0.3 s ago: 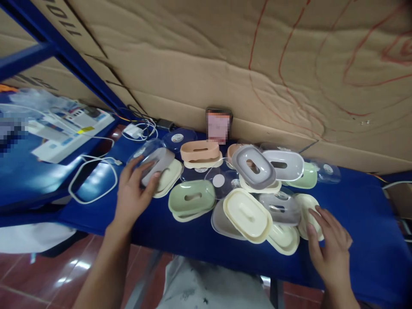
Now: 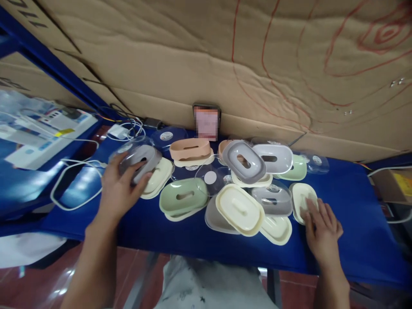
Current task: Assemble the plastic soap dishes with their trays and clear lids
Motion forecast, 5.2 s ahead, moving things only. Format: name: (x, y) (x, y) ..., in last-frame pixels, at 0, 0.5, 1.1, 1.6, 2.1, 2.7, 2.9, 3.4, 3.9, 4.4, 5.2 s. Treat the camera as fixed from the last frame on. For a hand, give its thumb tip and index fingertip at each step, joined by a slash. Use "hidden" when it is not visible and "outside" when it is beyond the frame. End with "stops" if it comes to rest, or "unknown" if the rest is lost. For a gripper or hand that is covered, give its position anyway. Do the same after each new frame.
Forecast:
cream soap dish base: (305, 203) (319, 205) stops
cream soap dish base: (274, 227) (275, 227) (285, 217) (289, 220) (287, 212) (289, 216) stops
cream soap dish base: (240, 209) (240, 209) (240, 209) (245, 202) (247, 200) (247, 199) (252, 197) (253, 191) stops
gray slotted soap tray: (221, 215) (221, 215) (225, 220) (233, 214) (242, 217) (244, 217) (247, 213) (243, 218) (225, 242) (221, 243) (225, 265)
cream soap dish base: hidden hidden hidden (230, 226) (227, 221) (227, 230) (221, 233) (221, 232) (221, 236) (222, 240) hidden
clear plastic lid: (212, 179) (212, 179) (212, 179) (212, 179) (212, 179) (212, 179) (212, 179) (212, 179) (212, 179) (211, 181) (221, 249)
gray slotted soap tray: (272, 201) (272, 201) (272, 201) (272, 201) (290, 194) stops
clear plastic lid: (272, 195) (272, 195) (272, 195) (272, 195) (291, 188) stops
left hand: (149, 174)/(143, 162) (142, 178)/(129, 161) (220, 229)/(227, 222) (223, 231)/(230, 233) (230, 239)/(234, 239) (225, 249)/(232, 249) (216, 254)/(222, 252) (217, 250)/(218, 241) (212, 253)/(216, 246) (208, 211)/(219, 203) (201, 262)/(204, 233)
right hand: (307, 216)/(306, 203) (270, 237)/(270, 223) (281, 232)/(279, 223) (265, 236)/(267, 221) (284, 214)/(283, 204) (255, 235)/(255, 219) (261, 227)/(262, 217) (249, 230)/(248, 222) (232, 261)/(221, 255) (228, 256)/(225, 240) (236, 265)/(232, 258)

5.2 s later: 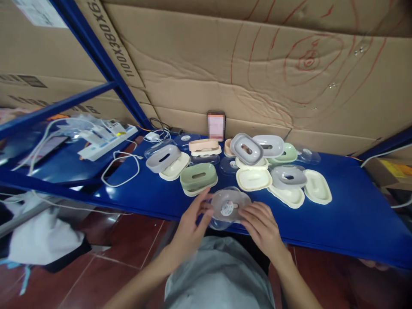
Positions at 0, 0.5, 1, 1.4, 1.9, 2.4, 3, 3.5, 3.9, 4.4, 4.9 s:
cream soap dish base: (254, 179) (254, 179) (254, 179) (254, 179) (254, 179) (254, 179) (254, 179) (255, 179) (244, 197) (237, 207) (239, 210)
gray slotted soap tray: (231, 206) (228, 205) (232, 209) (230, 208) (230, 207) (232, 210) (351, 204) (350, 199) stops
clear plastic lid: (228, 208) (229, 204) (232, 207) (230, 205) (231, 205) (232, 208) (353, 202) (351, 197) stops
left hand: (213, 208)/(215, 194) (213, 201)/(219, 189) (230, 228)/(227, 192) (226, 220)/(227, 195) (225, 221)/(228, 200) (226, 224)/(228, 202) (226, 220)/(232, 205) (242, 200)/(250, 193) (230, 197)/(228, 200) (230, 226)/(235, 219) (230, 225)/(235, 213)
right hand: (241, 222)/(237, 210) (238, 221)/(232, 204) (236, 223)/(236, 206) (236, 223)/(232, 203) (238, 224)/(231, 207) (276, 199)/(276, 180) (334, 214)/(371, 205) (295, 202)/(293, 188) (251, 214)/(251, 196) (280, 193)/(276, 180) (284, 187)/(282, 177)

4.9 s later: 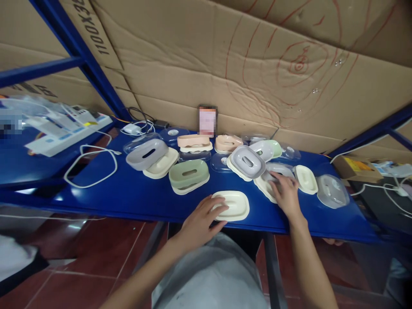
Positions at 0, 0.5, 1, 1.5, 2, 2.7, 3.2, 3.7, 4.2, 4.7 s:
gray slotted soap tray: (247, 162) (250, 163) (235, 214) (228, 203) (228, 205) (229, 205) (230, 205) (229, 203) (230, 209) (326, 223)
clear plastic lid: (280, 172) (277, 174) (277, 174) (277, 174) (276, 174) (230, 202) (230, 203) (229, 200) (230, 206) (327, 221)
left hand: (223, 221)/(229, 209) (221, 221)/(223, 199) (221, 224)/(225, 208) (221, 223)/(227, 205) (218, 218)/(225, 207) (221, 223)/(222, 196) (222, 223)/(222, 196) (220, 219)/(223, 196) (222, 225)/(225, 200) (221, 218)/(227, 204)
right hand: (272, 182)/(270, 173) (261, 180)/(258, 175) (263, 211)/(256, 191) (236, 223)/(231, 208) (280, 176)/(280, 165) (236, 222)/(232, 207) (239, 220)/(236, 203) (242, 218)/(233, 207) (236, 225)/(236, 202) (318, 228)/(344, 220)

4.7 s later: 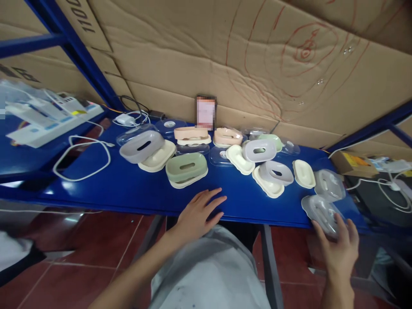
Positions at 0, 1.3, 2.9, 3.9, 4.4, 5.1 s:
cream soap dish base: (268, 182) (233, 205) (229, 200) (224, 198) hidden hidden
gray slotted soap tray: (323, 215) (331, 199) stops
gray slotted soap tray: (276, 173) (244, 194) (229, 197) (217, 193) (215, 198) (305, 151)
clear plastic lid: (324, 214) (332, 197) stops
clear plastic lid: (290, 148) (290, 148) (291, 148) (245, 176) (214, 195) (305, 150)
left hand: (220, 211)/(226, 198) (221, 213)/(226, 196) (218, 211)/(225, 201) (215, 211)/(214, 181) (216, 210)/(218, 187) (213, 207)/(219, 194)
right hand: (314, 220)/(340, 213) (250, 210)/(245, 200) (285, 152)/(293, 143) (268, 192)/(271, 177) (237, 214)/(227, 202) (304, 154)/(314, 146)

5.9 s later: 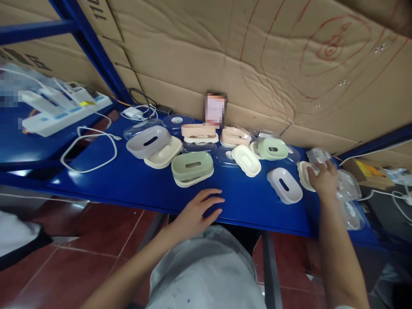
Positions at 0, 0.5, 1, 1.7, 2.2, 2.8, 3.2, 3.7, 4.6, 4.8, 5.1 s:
cream soap dish base: (308, 176) (308, 171) (293, 182) (261, 200) (241, 208) (233, 205) (231, 204) (231, 203) hidden hidden hidden
pale gray slotted soap tray: (285, 185) (285, 185) (273, 187) (228, 194) (242, 197) (233, 203) (232, 202) (231, 201) (231, 200) (234, 203) (304, 188)
cream soap dish base: (246, 160) (246, 160) (246, 160) (246, 160) (246, 160) (247, 159) (260, 174) (273, 184) stops
clear plastic lid: (228, 156) (228, 156) (228, 156) (228, 156) (228, 156) (228, 156) (228, 156) (231, 156) (232, 196) (234, 199) (305, 185)
left hand: (219, 209)/(226, 201) (220, 209)/(226, 203) (222, 212)/(230, 203) (210, 211)/(221, 202) (226, 211)/(233, 203) (221, 213)/(223, 206) (219, 215)/(221, 207) (218, 212)/(220, 205) (220, 211)/(222, 189) (221, 215)/(223, 189) (222, 213)/(228, 193)
right hand: (310, 167)/(316, 163) (299, 174)/(303, 169) (288, 192)/(285, 187) (270, 220)/(260, 211) (248, 217)/(247, 202) (251, 188)/(249, 174) (266, 191)/(263, 186) (239, 171)/(237, 157) (238, 216)/(236, 202) (240, 217)/(240, 202) (294, 199)/(307, 187)

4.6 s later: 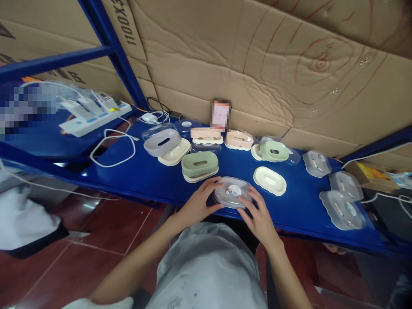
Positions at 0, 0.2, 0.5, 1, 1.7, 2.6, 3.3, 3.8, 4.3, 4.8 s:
pale gray slotted soap tray: (233, 193) (235, 195) (301, 184) (302, 178) stops
green slotted soap tray: (274, 151) (274, 151) (274, 151) (274, 151) (248, 177) (234, 193) stops
cream soap dish base: (270, 180) (270, 180) (270, 180) (266, 178) (235, 192) (234, 194) (234, 191) hidden hidden hidden
clear plastic lid: (234, 191) (236, 193) (301, 182) (303, 176) stops
clear plastic lid: (269, 141) (269, 141) (269, 141) (269, 141) (269, 141) (270, 148) (268, 157) (234, 189) stops
gray slotted soap tray: hidden hidden hidden hidden (270, 150) (269, 155) (265, 156) stops
left hand: (223, 205)/(225, 185) (224, 208)/(226, 184) (225, 207)/(230, 189) (231, 205)/(240, 191) (222, 202)/(226, 183) (224, 204)/(230, 193) (224, 204)/(227, 182) stops
right hand: (240, 211)/(237, 196) (242, 212)/(241, 196) (292, 196)/(304, 185) (263, 191)/(259, 181) (254, 189)/(248, 179) (266, 159)/(268, 153) (264, 164)/(265, 154) (240, 211)/(234, 203) (240, 211)/(227, 203) (243, 210)/(235, 197)

